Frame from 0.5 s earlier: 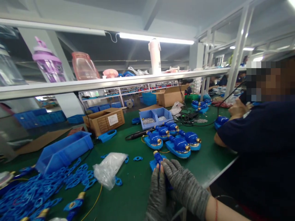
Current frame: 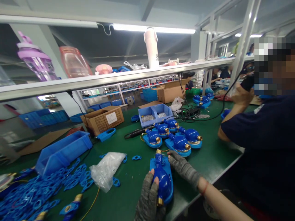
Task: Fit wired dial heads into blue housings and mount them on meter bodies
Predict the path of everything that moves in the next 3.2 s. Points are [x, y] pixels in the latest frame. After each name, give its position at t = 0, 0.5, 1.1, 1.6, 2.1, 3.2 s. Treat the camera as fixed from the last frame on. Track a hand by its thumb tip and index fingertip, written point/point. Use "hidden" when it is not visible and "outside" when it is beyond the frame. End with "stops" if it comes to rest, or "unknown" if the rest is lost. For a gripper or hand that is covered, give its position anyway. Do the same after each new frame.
water meter with blue housing: [162, 179] [159, 183] [172, 156] [169, 156] [159, 161] [159, 161]
white-dial meter with yellow wire: outside outside outside outside outside [131, 210]
left hand: [160, 197]/[156, 178] [158, 198]/[155, 181] [181, 166]/[176, 150] [178, 167]/[170, 153] outside/[59, 217] outside
right hand: [166, 155]/[164, 154] [158, 152]/[157, 154] [192, 146]/[191, 141] unknown

